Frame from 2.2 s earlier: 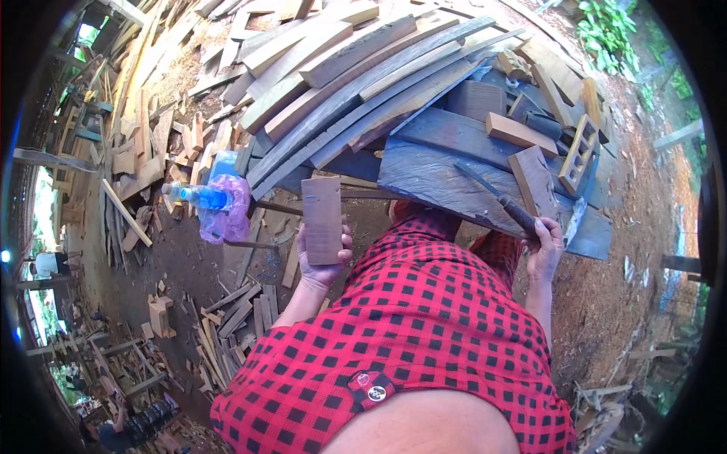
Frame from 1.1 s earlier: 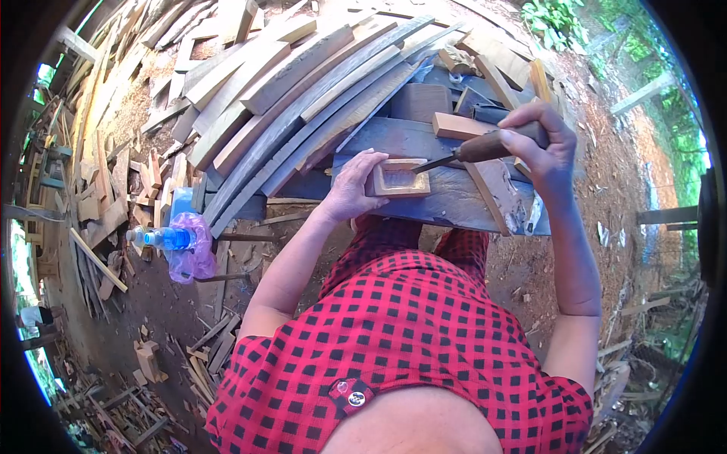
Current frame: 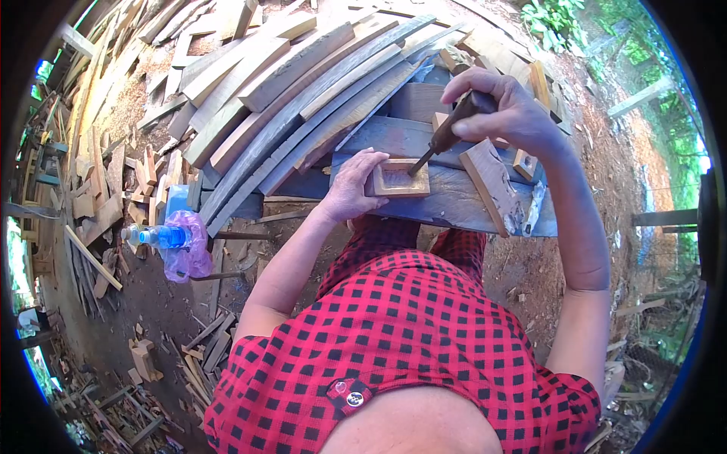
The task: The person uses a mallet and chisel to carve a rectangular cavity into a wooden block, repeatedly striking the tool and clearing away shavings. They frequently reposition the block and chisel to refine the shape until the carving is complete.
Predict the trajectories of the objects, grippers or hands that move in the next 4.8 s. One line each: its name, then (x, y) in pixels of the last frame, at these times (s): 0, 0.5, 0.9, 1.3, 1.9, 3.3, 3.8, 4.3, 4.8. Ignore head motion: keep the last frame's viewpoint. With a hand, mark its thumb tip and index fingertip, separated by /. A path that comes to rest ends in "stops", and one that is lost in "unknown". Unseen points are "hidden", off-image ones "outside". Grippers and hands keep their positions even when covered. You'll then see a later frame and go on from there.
wooden block with rectangular cavity: (400, 178) (401, 179) (400, 178) (355, 184) stops
chisel with dark wooden handle: (448, 133) (453, 127) (440, 129) (411, 117) (386, 116) (428, 133) (439, 133) (448, 136) (462, 139)
rough wooden block mallet: (491, 185) (491, 185) (491, 185) (491, 185) (491, 185) (449, 102) (493, 60) (631, 64) (578, 113)
left hand: (383, 202)/(385, 157) (384, 201)/(385, 156) (384, 202)/(385, 156) (414, 183)/(398, 110) (432, 151)/(423, 125) (443, 159)/(447, 137) (450, 163)/(460, 135) (461, 165)/(470, 136) (475, 163)/(481, 136)
right hand: (456, 119)/(457, 103) (469, 109)/(467, 88) (445, 115)/(444, 93) (412, 123)/(407, 102) (397, 129)/(391, 112) (511, 184)/(506, 89) (547, 172)/(558, 56) (606, 167)/(624, 77) (550, 198)/(572, 123)

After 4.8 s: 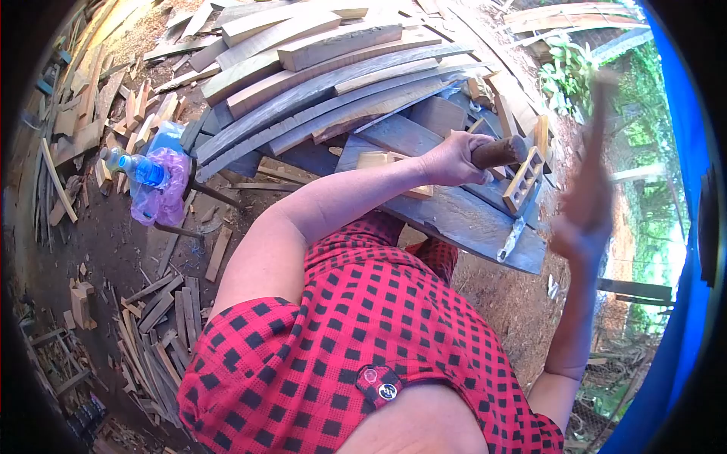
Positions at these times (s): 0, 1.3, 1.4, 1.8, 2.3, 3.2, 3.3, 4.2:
chisel with dark wooden handle: (486, 155) (492, 164) (492, 165) (493, 164) (503, 188) (504, 192) (504, 189) (490, 174)
rough wooden block mallet: (593, 159) (543, 190) (555, 184) (551, 191) (597, 200) (612, 243) (610, 241) (539, 207)
left hand: (492, 178)/(502, 158) (495, 188)/(505, 171) (493, 188)/(504, 171) (490, 184)/(499, 171) (503, 198)/(503, 184) (506, 203)/(505, 189) (507, 201)/(504, 186) (491, 186)/(493, 170)
right hand: (556, 217)/(580, 168) (526, 242)/(565, 190) (553, 242)/(582, 186) (550, 238)/(559, 202) (579, 260)/(604, 222) (589, 287)/(606, 257) (587, 287)/(604, 257) (521, 263)/(552, 222)

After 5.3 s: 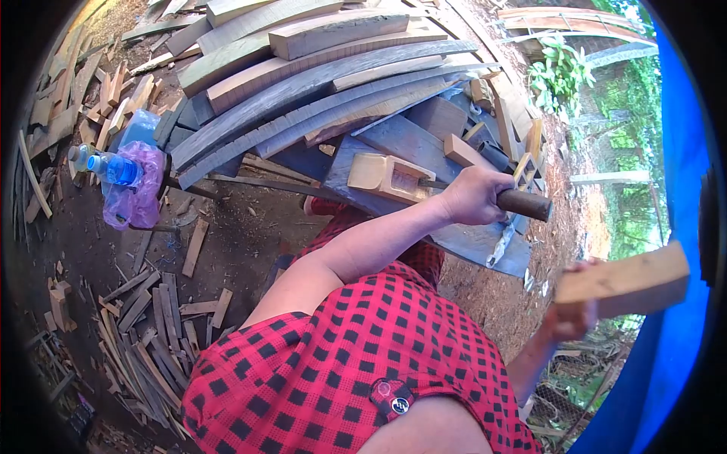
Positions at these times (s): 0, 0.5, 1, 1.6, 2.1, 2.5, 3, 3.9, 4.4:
chisel with dark wooden handle: (503, 200) (502, 198) (503, 196) (504, 196) (503, 199) (502, 207) (500, 212) (462, 163) (464, 136)
rough wooden block mallet: (622, 285) (552, 233) (556, 233) (616, 264) (607, 261) (582, 255) (546, 245) (474, 220) (472, 217)
left hand: (501, 211)/(500, 196) (501, 212)/(499, 195) (501, 209)/(501, 192) (503, 211)/(503, 195) (502, 212)/(502, 197) (497, 218)/(499, 203) (493, 221)/(498, 208) (479, 176)/(474, 169) (490, 152)/(476, 147)
right hand: (590, 303)/(603, 259) (547, 280)/(570, 242) (546, 275)/(550, 244) (589, 286)/(591, 253) (564, 277)/(577, 245) (556, 284)/(568, 254) (538, 288)/(549, 253) (462, 246)/(486, 230) (456, 249)/(489, 229)

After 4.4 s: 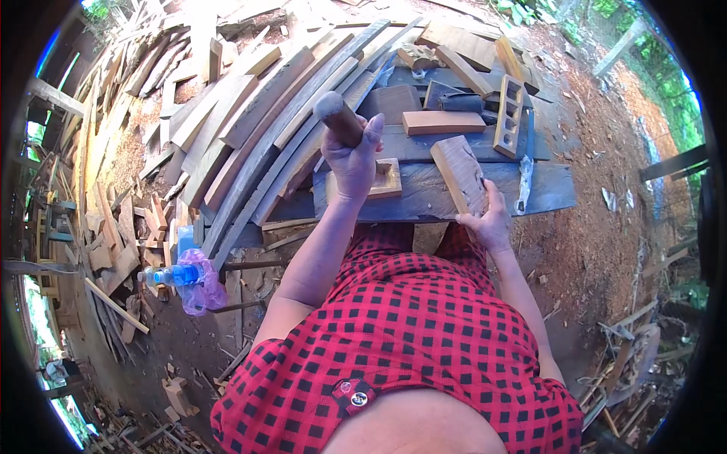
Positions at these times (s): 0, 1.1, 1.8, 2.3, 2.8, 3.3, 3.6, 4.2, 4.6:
chisel with dark wooden handle: (344, 127) (367, 124) (372, 111) (373, 106) (377, 109) (376, 109) (365, 105) (325, 109) (340, 124)
rough wooden block mallet: (461, 177) (474, 160) (450, 19) outside (383, 62) (412, 70) (429, 158) (415, 179) (415, 181)
left hand: (380, 119)/(366, 126) (397, 130)/(376, 119) (403, 117)/(381, 107) (404, 112)/(381, 105) (407, 112)/(385, 104) (407, 114)/(385, 107) (391, 104)/(372, 101) (336, 94)/(323, 96) (370, 125)/(361, 120)
right hand: (461, 216)/(488, 179) (480, 201)/(494, 166) (498, 72)/outside (419, 49)/(409, 12) (413, 96)/(421, 64) (446, 107)/(445, 78) (440, 193)/(441, 165) (421, 211)/(430, 185) (421, 211)/(431, 185)

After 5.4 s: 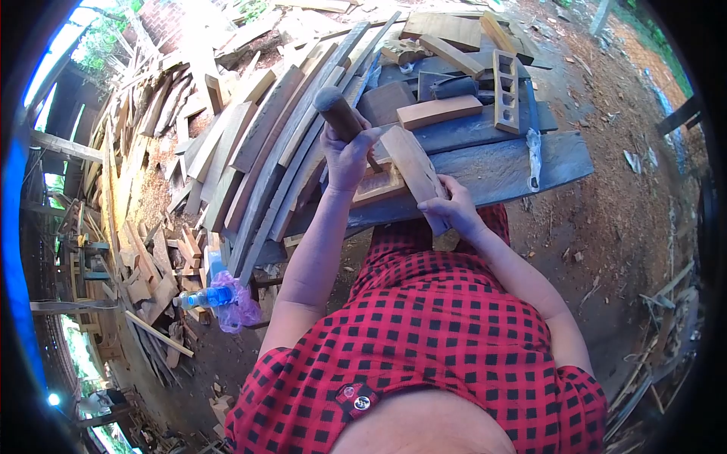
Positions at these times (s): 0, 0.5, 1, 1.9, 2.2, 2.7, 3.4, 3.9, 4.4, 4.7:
chisel with dark wooden handle: (345, 125) (342, 117) (341, 114) (342, 116) (343, 116) (304, 145) (320, 155) (325, 142) (330, 139) (329, 125)
rough wooden block mallet: (415, 173) (432, 24) (306, 46) (330, 76) (321, 67) (378, 111) (404, 114) (404, 40) (278, 57) (239, 53)
left hand: (375, 132)/(365, 125) (372, 122)/(360, 118) (369, 122)/(357, 122) (373, 122)/(357, 122) (370, 124)/(356, 124) (334, 139)/(320, 137) (354, 153)/(339, 145) (358, 143)/(346, 139) (361, 142)/(350, 142) (361, 131)/(349, 131)
right hand: (424, 205)/(433, 178) (414, 53)/(395, 12) (344, 91)/(337, 49) (371, 99)/(364, 55) (373, 113)/(367, 74) (408, 146)/(404, 108) (437, 154)/(433, 108) (404, 96)/(401, 17) (337, 145)/(327, 70) (279, 99)/(310, 29)

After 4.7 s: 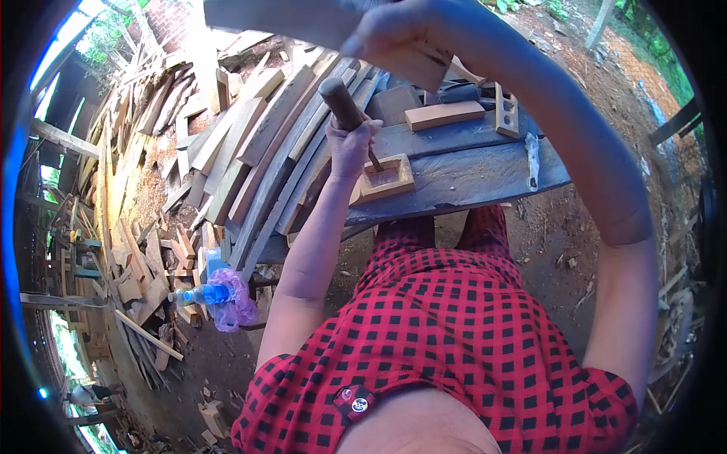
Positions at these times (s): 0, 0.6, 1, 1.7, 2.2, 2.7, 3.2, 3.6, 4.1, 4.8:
chisel with dark wooden handle: (349, 117) (364, 139) (342, 138) (345, 138) (355, 134) (353, 136) (326, 137) (349, 135) (354, 129) (370, 134)
rough wooden block mallet: (312, 20) (383, 67) (393, 71) (370, 31) (329, 43) (358, 95) (436, 150) (447, 126) (535, 50) (408, 100)
left hand: (379, 124)/(367, 123) (393, 143)/(381, 141) (375, 140)/(362, 136) (379, 141)/(365, 138) (385, 142)/(375, 138) (384, 138)/(374, 132) (358, 129)/(346, 135) (382, 137)/(370, 140) (384, 132)/(375, 137) (400, 138)/(387, 139)
right hand: (365, 54)/(364, 17) (427, 102)/(417, 58) (443, 116)/(428, 50) (460, 111)/(415, 29) (406, 111)/(378, 33) (414, 143)/(397, 83) (451, 179)/(448, 161) (468, 167)/(464, 134) (561, 55)/outside (450, 147)/(430, 92)

